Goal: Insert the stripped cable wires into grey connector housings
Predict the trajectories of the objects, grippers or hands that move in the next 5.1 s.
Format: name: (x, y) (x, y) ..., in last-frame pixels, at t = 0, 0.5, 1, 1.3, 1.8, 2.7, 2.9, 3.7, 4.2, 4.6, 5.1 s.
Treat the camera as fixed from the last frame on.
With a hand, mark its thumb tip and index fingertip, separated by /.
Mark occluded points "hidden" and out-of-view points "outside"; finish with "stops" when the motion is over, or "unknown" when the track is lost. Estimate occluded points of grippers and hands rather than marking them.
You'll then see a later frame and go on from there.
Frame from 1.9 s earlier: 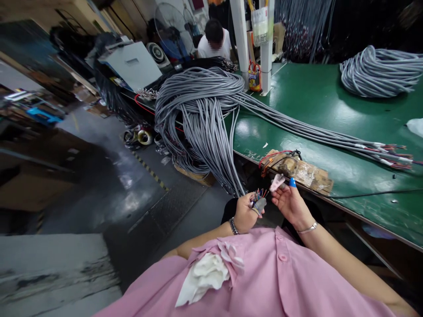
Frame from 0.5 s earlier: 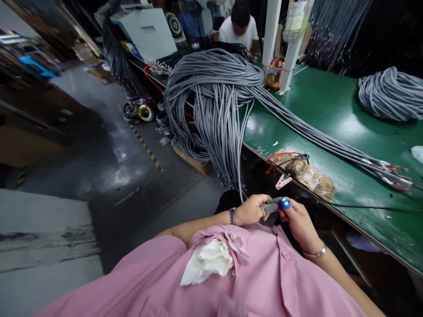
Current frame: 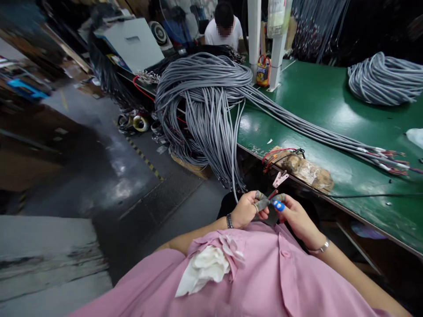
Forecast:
grey cable with stripped coloured wires: (262, 203) (262, 205) (259, 198) (260, 198) (262, 198) (258, 197) (259, 197) (265, 196) (265, 197) (268, 196) (265, 198)
left hand: (270, 202)/(265, 203) (271, 205)/(266, 210) (265, 195)/(263, 203) (266, 196)/(264, 204) (267, 197)/(265, 205) (263, 194)/(260, 202) (266, 196)/(263, 200) (272, 196)/(269, 200) (271, 196)/(267, 200) (274, 194)/(271, 200) (272, 197)/(268, 202)
right hand: (276, 203)/(276, 204) (270, 200)/(270, 201) (271, 197)/(272, 200) (272, 195)/(271, 195) (272, 195)/(271, 196) (282, 194)/(276, 196) (295, 182)/(280, 188) (288, 174)/(277, 177) stops

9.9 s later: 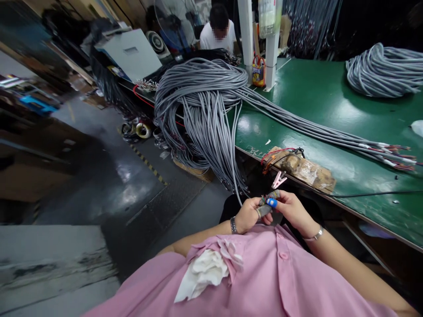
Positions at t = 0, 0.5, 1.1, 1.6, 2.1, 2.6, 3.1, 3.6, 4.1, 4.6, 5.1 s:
grey cable with stripped coloured wires: (263, 207) (259, 201) (259, 199) (258, 199) (257, 197) (266, 196) (265, 203) (264, 197) stops
left hand: (273, 208)/(271, 214) (265, 198)/(265, 204) (264, 195)/(263, 202) (262, 195)/(262, 199) (263, 194)/(261, 200) (272, 194)/(269, 199) (271, 199)/(268, 206) (270, 195)/(268, 200) stops
right hand: (269, 202)/(270, 202) (271, 199)/(274, 202) (273, 196)/(273, 200) (269, 201)/(271, 202) (291, 182)/(280, 188) (288, 175)/(273, 181) (294, 175)/(276, 182) (285, 176)/(280, 183) (287, 177)/(277, 180) (286, 177)/(276, 181) (285, 178)/(278, 177)

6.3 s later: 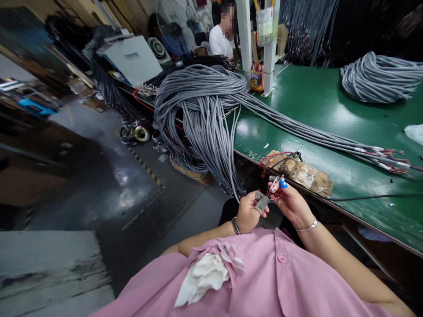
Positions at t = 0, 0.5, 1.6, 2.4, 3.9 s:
left hand: (267, 199)/(265, 204) (265, 198)/(264, 204) (273, 210)/(272, 215) (262, 203)/(263, 208) (271, 200)/(269, 206)
right hand: (280, 182)/(275, 183) (287, 180)/(274, 186) (271, 202)/(272, 205) (264, 197)/(265, 199) (283, 179)/(275, 185)

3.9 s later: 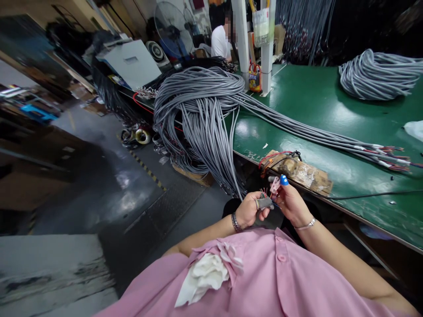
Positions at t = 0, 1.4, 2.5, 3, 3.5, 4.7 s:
grey cable with stripped coloured wires: (264, 202) (261, 201) (263, 202) (259, 204) (263, 210) (264, 202)
left hand: (271, 200)/(269, 206) (267, 199)/(266, 204) (268, 197)/(266, 204) (263, 200)/(262, 207) (271, 210)/(268, 212) (270, 199)/(268, 207)
right hand: (283, 179)/(275, 185) (288, 178)/(275, 184) (282, 180)/(275, 181) (288, 180)/(275, 185) (267, 201)/(268, 202) (289, 179)/(275, 185)

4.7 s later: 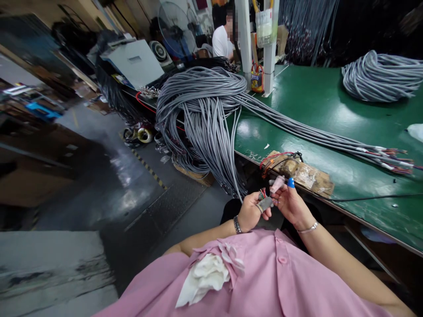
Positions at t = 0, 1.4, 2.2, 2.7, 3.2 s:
left hand: (271, 199)/(269, 207) (269, 197)/(268, 201) (263, 202)/(261, 202) (267, 206)/(265, 207) (266, 203)/(264, 209)
right hand: (290, 180)/(276, 186) (285, 179)/(273, 185) (283, 182)/(275, 188) (270, 198)/(270, 197) (269, 198)/(272, 200)

